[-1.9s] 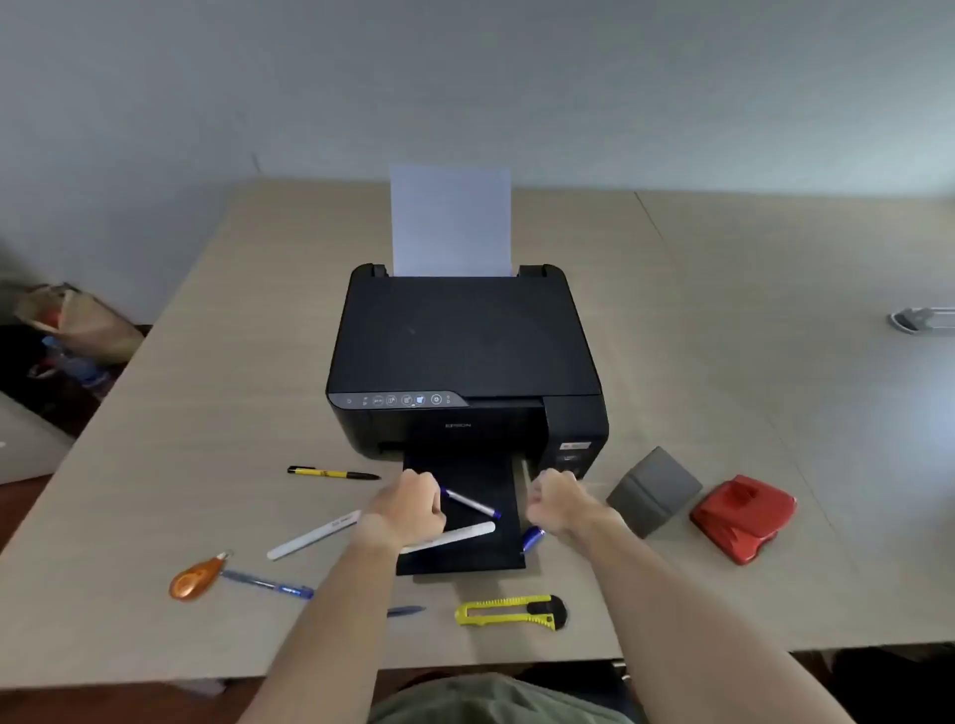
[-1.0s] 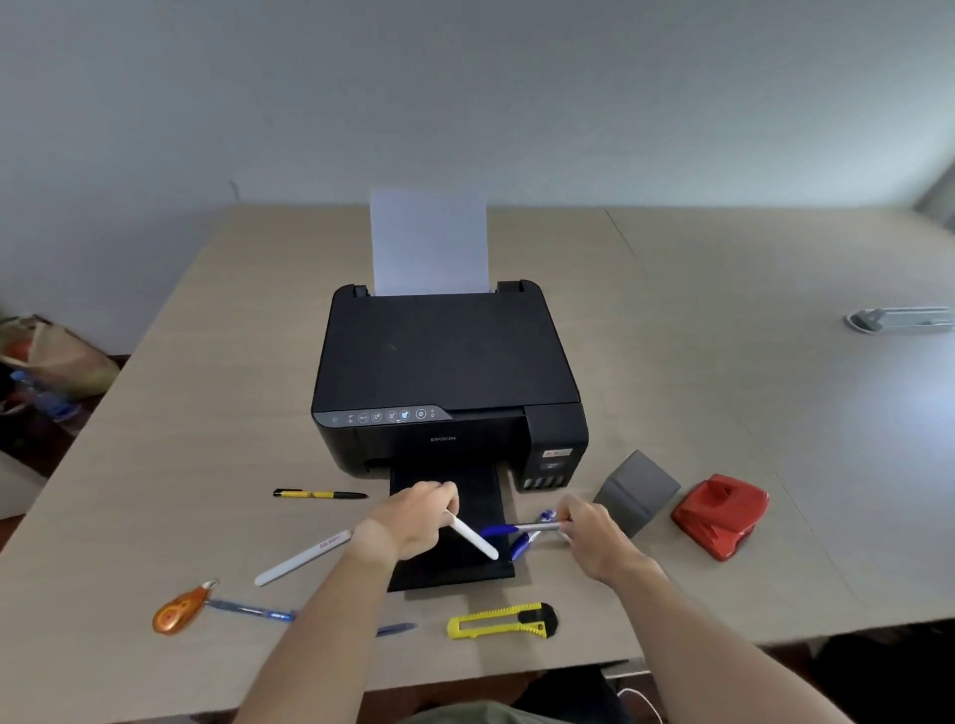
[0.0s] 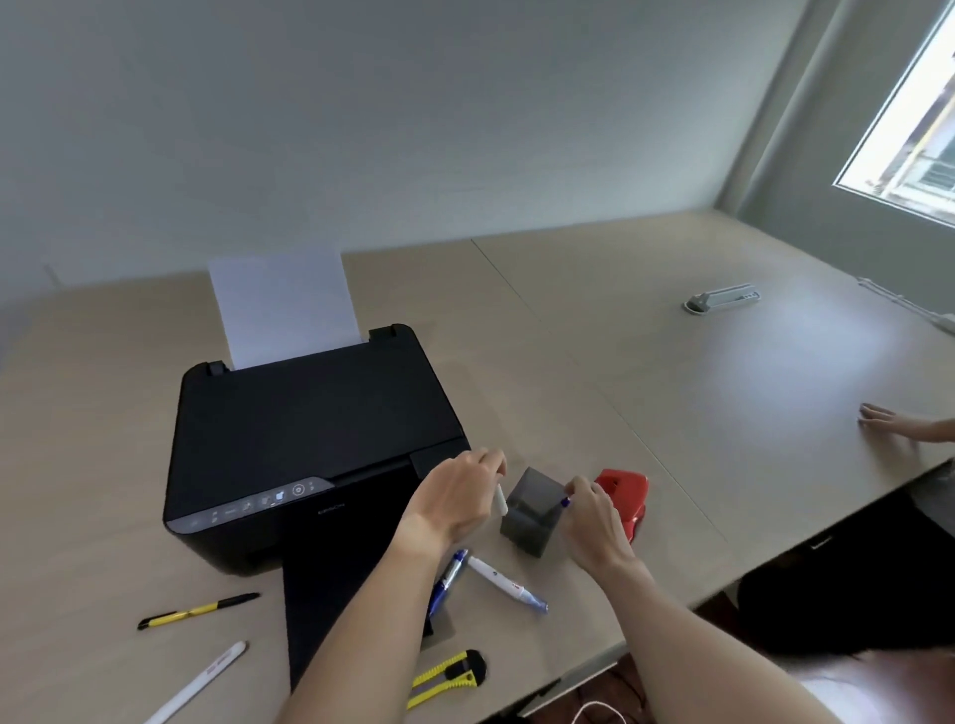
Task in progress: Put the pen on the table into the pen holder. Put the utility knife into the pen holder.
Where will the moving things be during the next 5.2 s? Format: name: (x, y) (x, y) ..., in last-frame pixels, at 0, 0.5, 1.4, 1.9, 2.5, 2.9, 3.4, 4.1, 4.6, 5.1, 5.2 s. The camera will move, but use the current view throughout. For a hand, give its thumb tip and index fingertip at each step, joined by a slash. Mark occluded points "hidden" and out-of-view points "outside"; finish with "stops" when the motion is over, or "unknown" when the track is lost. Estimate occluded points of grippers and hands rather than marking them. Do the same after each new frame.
white highlighter with green cap: (500, 499) (519, 500) (550, 502) stops
thick blue marker: (446, 582) (446, 582) (446, 582) (446, 582) (501, 600) (510, 474) (526, 494) stops
white marker with blue tip: (506, 584) (506, 584) (506, 602) (525, 536) (551, 487) (553, 505) hidden hidden hidden hidden hidden
yellow utility knife: (445, 678) (445, 678) (445, 678) (445, 678) (445, 678) (445, 678) (445, 678) (436, 683) (400, 707) (413, 680) (438, 656)
left hand: (494, 465)/(496, 471) (534, 462)/(533, 464) (429, 608)/(433, 596) (456, 569)/(462, 562) (479, 596)/(472, 586) (524, 473)/(512, 474) (528, 487)/(522, 488) (382, 558)/(382, 579) outside outside outside
right hand: (581, 513)/(565, 502) (611, 553)/(597, 553) (546, 627)/(543, 617) (557, 533)/(554, 542) (575, 472)/(576, 485) (559, 487)/(565, 500) (576, 528)/(575, 547) (462, 704)/(469, 668) outside/(421, 707) (448, 695)/(443, 692) (469, 663)/(463, 664)

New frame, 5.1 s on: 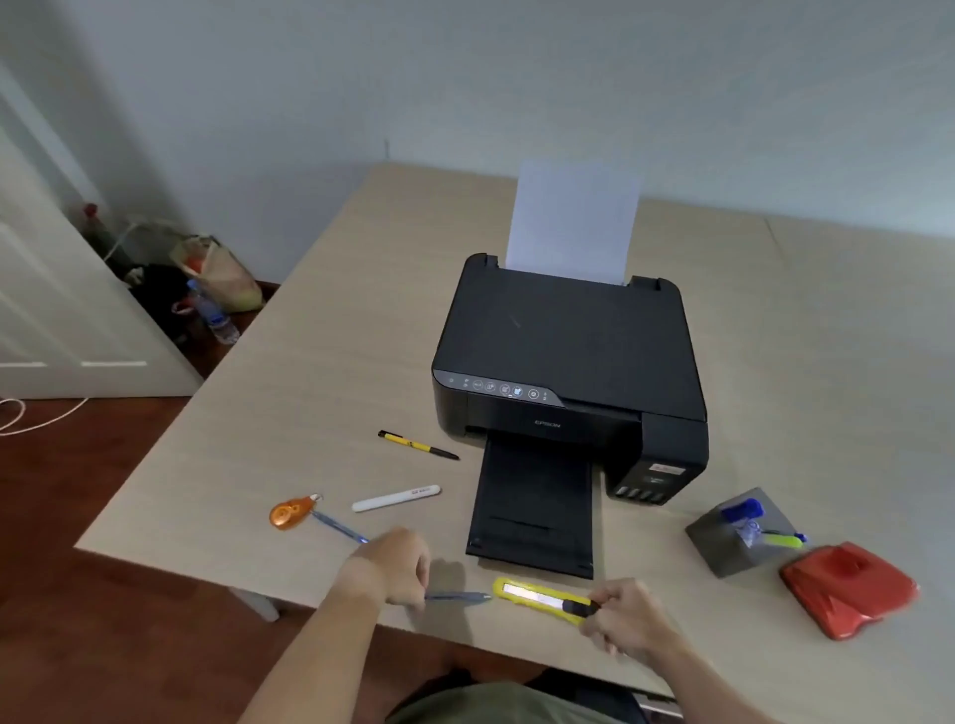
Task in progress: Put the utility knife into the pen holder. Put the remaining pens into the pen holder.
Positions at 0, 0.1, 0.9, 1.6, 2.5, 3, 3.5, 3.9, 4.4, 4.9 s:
yellow utility knife: (545, 600) (576, 598) (852, 521) (780, 511) stops
blue ballpoint pen: (448, 596) (464, 586) (741, 478) (761, 494) stops
blue ballpoint pen: (343, 530) (343, 530) (343, 530) (343, 530) (343, 530) (343, 530) (386, 557) (512, 469) (767, 488) (795, 458)
white marker with red cap: (397, 497) (397, 497) (397, 497) (397, 497) (397, 497) (397, 497) (407, 493) (530, 479) (741, 521) (808, 529)
left hand: (418, 607)/(419, 597) (440, 586)/(443, 576) (759, 462)/(754, 467) (754, 485)/(760, 480) (406, 506)/(412, 512) (331, 587)/(341, 541) (360, 593)/(365, 567) (500, 482)/(501, 477) (745, 502)/(756, 489) (801, 459)/(827, 433)
right hand: (592, 638)/(587, 633) (623, 628)/(616, 623) (917, 528)/(891, 518) (837, 533)/(836, 524) (528, 496)/(526, 507) (423, 528)/(417, 517) (431, 507)/(417, 504) (554, 471)/(550, 473) (792, 506)/(792, 509) (814, 527)/(818, 520)

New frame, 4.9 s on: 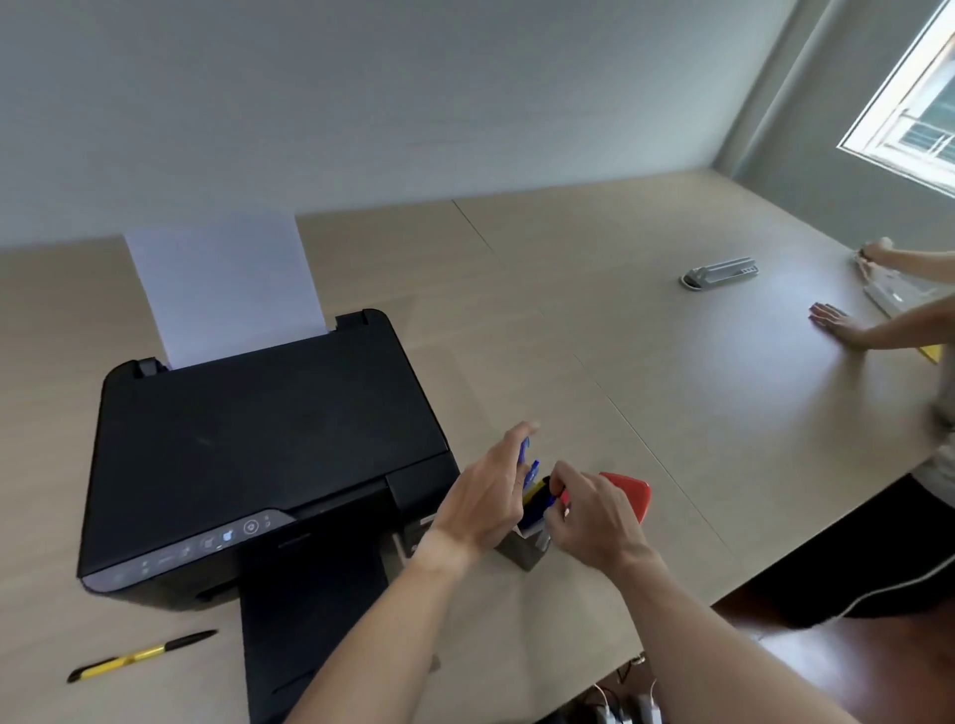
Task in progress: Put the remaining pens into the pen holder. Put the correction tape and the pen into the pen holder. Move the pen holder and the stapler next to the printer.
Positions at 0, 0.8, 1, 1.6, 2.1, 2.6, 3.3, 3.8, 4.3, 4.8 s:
blue ballpoint pen: (524, 452) (505, 523) (505, 523) hidden hidden hidden hidden hidden hidden hidden
white marker with red cap: (563, 497) (546, 541) stops
yellow and black pen: (142, 655) (142, 655) (142, 655) (142, 655) (151, 647) (121, 684) (426, 554) (568, 505) (562, 520) (559, 519)
orange correction tape: outside outside outside outside outside outside (312, 637) (503, 524) (523, 510) hidden
left hand: (524, 458)/(532, 423) (381, 633)/(382, 641) (203, 705)/(215, 712) outside outside outside (321, 609)/(316, 621) (505, 524)/(503, 512) (508, 511)/(525, 491) (543, 531)/(543, 520)
right hand: (560, 506)/(560, 498) (490, 567)/(493, 584) (347, 600)/(349, 616) (171, 721)/(179, 703) (190, 679)/(193, 679) (172, 671)/(151, 682) (464, 529)/(462, 543) (610, 512)/(594, 497) (599, 517)/(576, 491) (632, 572)/(616, 532)

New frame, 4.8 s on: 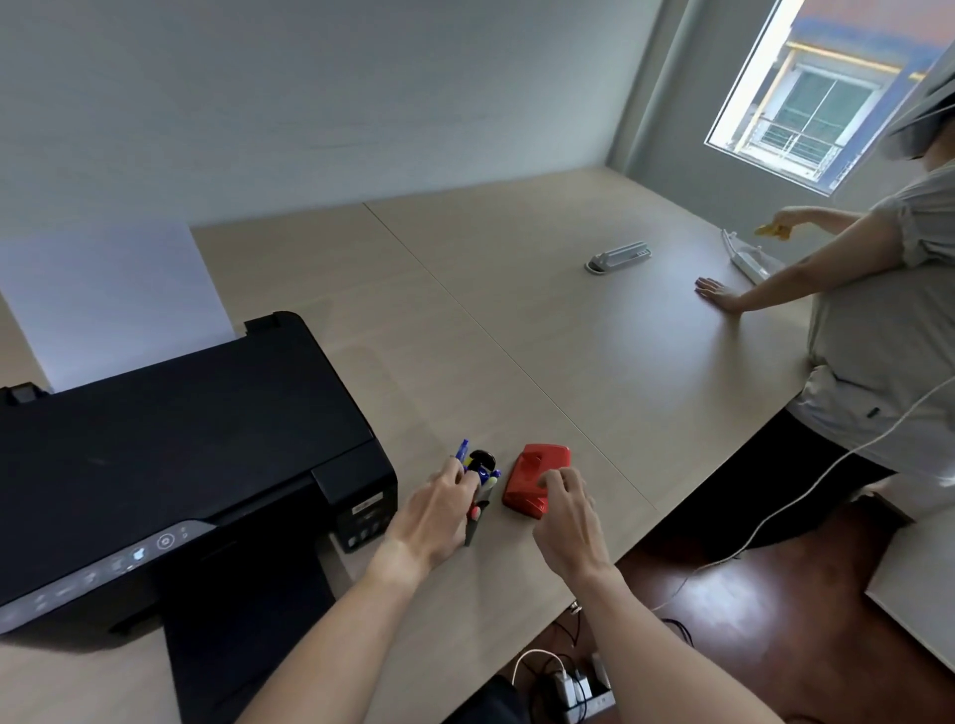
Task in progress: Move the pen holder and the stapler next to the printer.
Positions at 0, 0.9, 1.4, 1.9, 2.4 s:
yellow utility knife: (479, 460) (470, 435) (424, 386) (399, 362) (388, 356)
blue ballpoint pen: (461, 451) (457, 420) (413, 369) (389, 345) (376, 342)
gray mesh pen holder: (473, 515) (467, 453) (419, 401) (392, 372) (381, 363)
red hole punch (stapler): (536, 478) (536, 478) (519, 460) (433, 383) (414, 360)
left hand: (471, 500)/(471, 490) (448, 473)/(436, 419) (408, 400)/(396, 381) (386, 374)/(372, 356) (368, 368)/(357, 352)
right hand: (555, 523)/(539, 491) (567, 523)/(554, 481) (539, 503)/(533, 474) (447, 408)/(437, 394) (418, 406)/(413, 360)

